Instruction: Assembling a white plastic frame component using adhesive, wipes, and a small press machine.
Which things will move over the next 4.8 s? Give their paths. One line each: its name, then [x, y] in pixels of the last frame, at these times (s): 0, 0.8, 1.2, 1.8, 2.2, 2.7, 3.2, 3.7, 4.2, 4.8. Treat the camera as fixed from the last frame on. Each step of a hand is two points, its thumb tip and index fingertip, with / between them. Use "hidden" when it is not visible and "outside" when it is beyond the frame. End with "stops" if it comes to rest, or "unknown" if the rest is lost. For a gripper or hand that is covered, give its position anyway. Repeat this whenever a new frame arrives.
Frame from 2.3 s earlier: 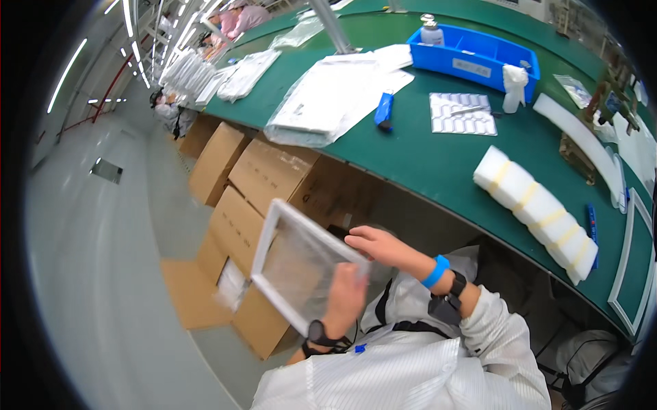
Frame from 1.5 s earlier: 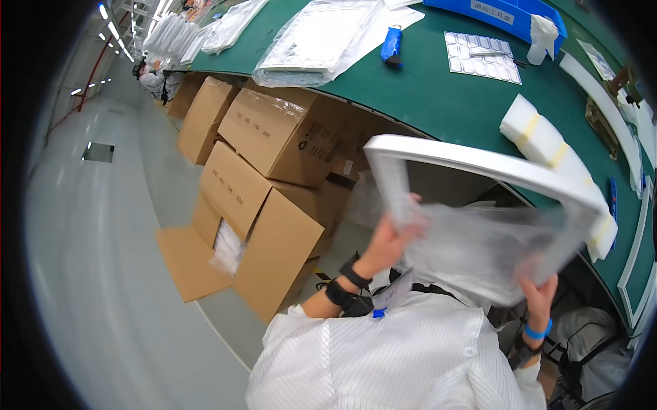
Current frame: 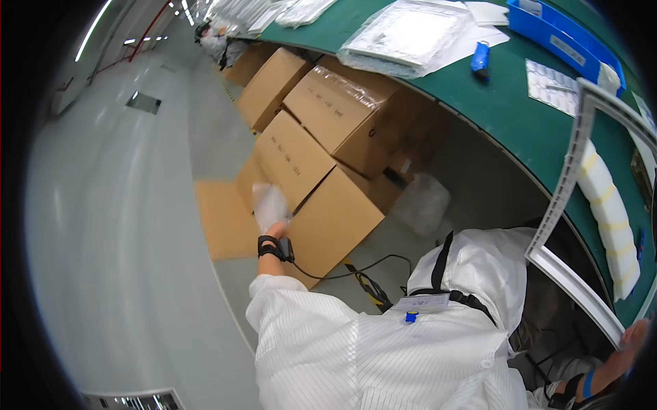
white rectangular plastic frame: hidden [613, 222] [632, 227] [641, 205] [634, 199] [637, 194] stops
blue marker pen: [641, 246] [641, 246] [641, 246] [641, 246] [641, 246] hidden [624, 304] [615, 259] [580, 97] [561, 86]
left hand: [280, 225]/[277, 222] [451, 136]/[465, 94] [570, 189]/[601, 133] [571, 188]/[594, 160] [579, 168]/[583, 155] [550, 85]/[550, 81] [582, 155]/[596, 153] [587, 245]/[598, 244] [539, 144]/[534, 157] [537, 139]/[539, 146]

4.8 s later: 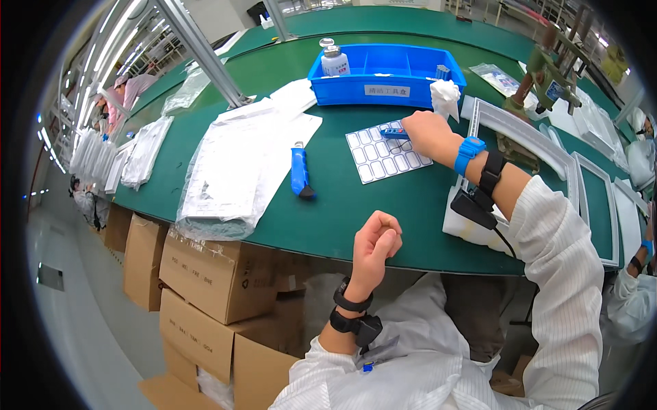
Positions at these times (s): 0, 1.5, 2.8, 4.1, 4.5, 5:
blue marker pen: [396, 133] [374, 128] [365, 159] [525, 322] [523, 314] [519, 310]
left hand: [391, 230]/[396, 235] [386, 227]/[386, 233] [295, 168]/[290, 168] [379, 51]/[373, 48] [317, 126]/[314, 124] [352, 83]/[348, 81]
right hand: [415, 138]/[411, 134] [400, 142]/[397, 140] [395, 169]/[393, 159] [516, 322]/[514, 322] [514, 313]/[514, 312] [509, 311]/[509, 309]

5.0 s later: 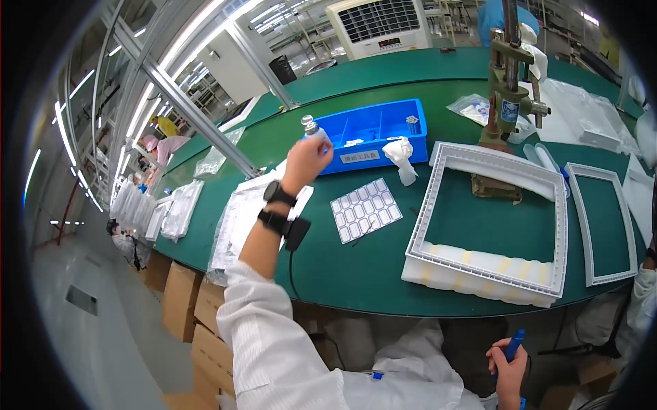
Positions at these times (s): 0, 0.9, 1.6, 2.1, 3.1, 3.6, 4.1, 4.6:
blue marker pen: [513, 346] [471, 347] [467, 353] [463, 373] [466, 358] [455, 363] [456, 359] [459, 358]
silver rod of stacked magnets: hidden hidden [440, 347] [437, 362] [453, 355] [449, 356] [446, 356] [443, 357]
left hand: [331, 152]/[328, 150] [433, 352]/[443, 347] [437, 352]/[446, 345] [434, 365]/[442, 358] [444, 359]/[452, 353] [438, 364]/[443, 357] stops
right hand: [496, 349]/[497, 347] [471, 357]/[466, 347] [471, 363]/[468, 351] [463, 379]/[462, 368] [452, 362]/[453, 357] stops

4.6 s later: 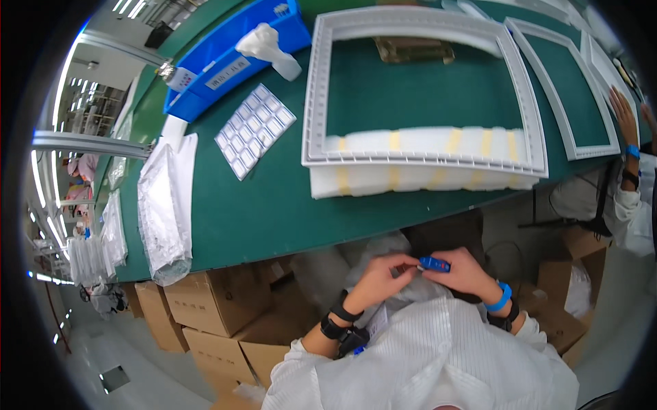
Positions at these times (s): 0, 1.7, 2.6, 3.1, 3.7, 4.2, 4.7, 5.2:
blue marker pen: [435, 264] [449, 258] [436, 278] [440, 286] [449, 299] [450, 289] [449, 285] [459, 273]
left hand: [413, 271]/[416, 264] [407, 276]/[412, 267] [415, 285]/[420, 277] [422, 295]/[419, 290] [412, 292]/[413, 288] [422, 164]/[429, 157] [416, 181]/[435, 161] [437, 192]/[440, 163]
right hand: [426, 276]/[430, 267] [438, 275]/[434, 258] [429, 288]/[432, 279] [435, 294]/[434, 288] [441, 312]/[433, 308] [440, 306]/[434, 300] [440, 303]/[434, 297] [446, 288]/[445, 287]

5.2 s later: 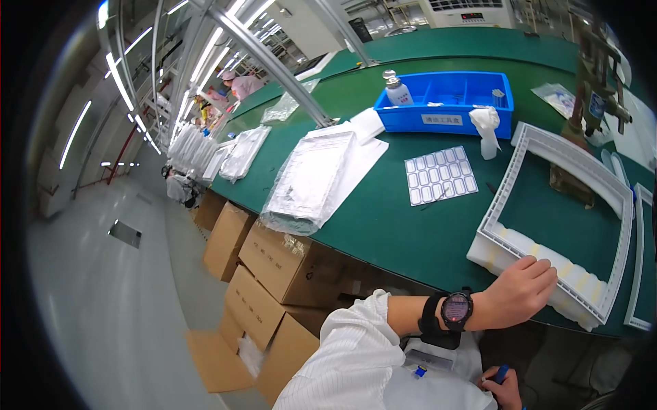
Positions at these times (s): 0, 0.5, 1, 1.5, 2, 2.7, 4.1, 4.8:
blue marker pen: [500, 376] [505, 360] [496, 363] [488, 368] [487, 378] [495, 375] [496, 373] [504, 373]
silver rod of stacked magnets: hidden hidden hidden hidden hidden hidden [479, 371] [491, 362]
left hand: [537, 298]/[551, 279] [477, 363]/[488, 359] [475, 364]/[482, 361] [474, 364]/[474, 360] [463, 341]/[470, 339] [499, 163]/[500, 159] [503, 163]/[504, 169] [494, 174]/[497, 180]
right hand: [482, 383]/[482, 381] [490, 361]/[492, 360] [484, 364]/[488, 363] [474, 372]/[481, 367] [471, 383]/[472, 377] [477, 380]/[478, 373] [478, 376]/[479, 370] [484, 375]/[485, 369]

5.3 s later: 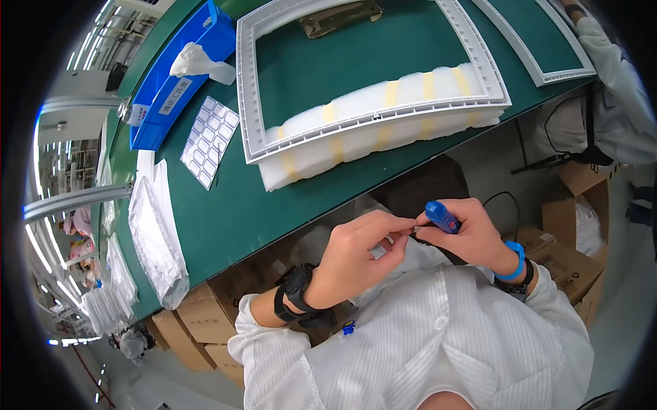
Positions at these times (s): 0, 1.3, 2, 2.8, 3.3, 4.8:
blue marker pen: [442, 217] [446, 234] [452, 220] [451, 217] [477, 203] [448, 259]
silver rod of stacked magnets: [414, 231] hidden hidden [433, 226] [450, 210] [426, 255]
left hand: [399, 240]/[412, 223] [414, 130]/[412, 126] [452, 14]/[448, 16] [442, 24]/[462, 15] [444, 196]/[471, 180] [419, 260]/[432, 238]
right hand: [421, 234]/[420, 223] [432, 248]/[430, 239] [440, 235]/[436, 227] [437, 232]/[436, 225] [456, 216]/[449, 210] [438, 259]/[432, 251]

